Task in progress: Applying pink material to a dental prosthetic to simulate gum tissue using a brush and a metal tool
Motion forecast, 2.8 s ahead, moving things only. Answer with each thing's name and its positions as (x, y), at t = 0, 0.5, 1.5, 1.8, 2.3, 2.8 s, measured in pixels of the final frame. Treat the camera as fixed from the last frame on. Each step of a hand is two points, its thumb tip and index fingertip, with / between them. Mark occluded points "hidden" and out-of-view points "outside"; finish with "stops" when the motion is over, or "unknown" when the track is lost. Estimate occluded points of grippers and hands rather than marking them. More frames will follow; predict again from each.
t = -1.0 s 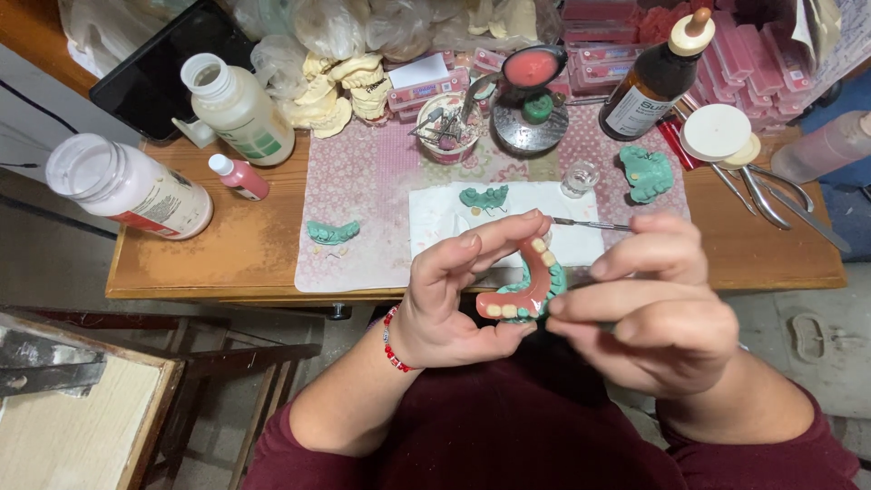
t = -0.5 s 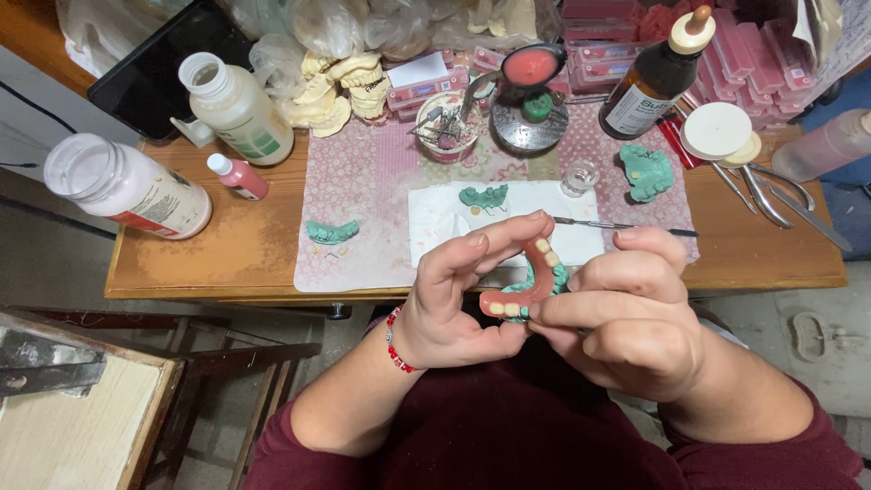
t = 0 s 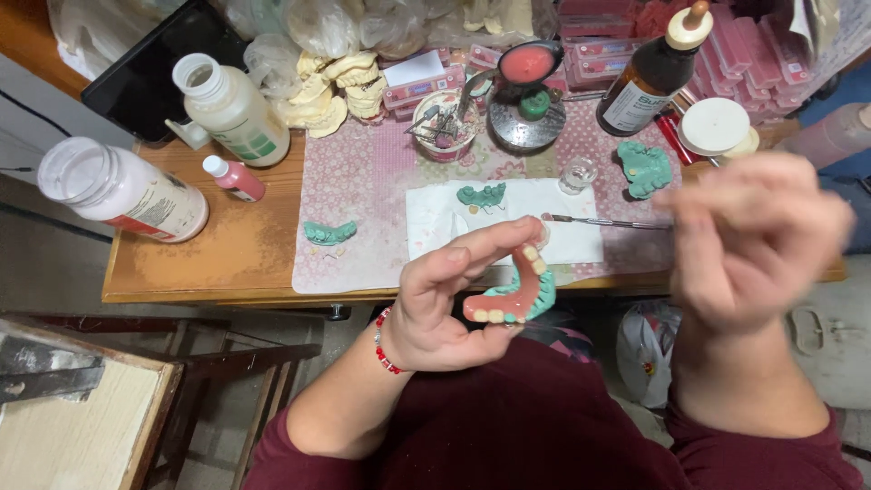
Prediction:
left hand: (512, 313)/(463, 263) (510, 317)/(478, 277) (519, 318)/(477, 259) (520, 326)/(472, 256) (521, 338)/(490, 279) (517, 323)/(490, 272)
right hand: (696, 195)/(736, 214) (589, 189)/(595, 172) (523, 329)/(594, 356) (557, 347)/(617, 347) (554, 371)/(605, 361) (553, 390)/(601, 367)

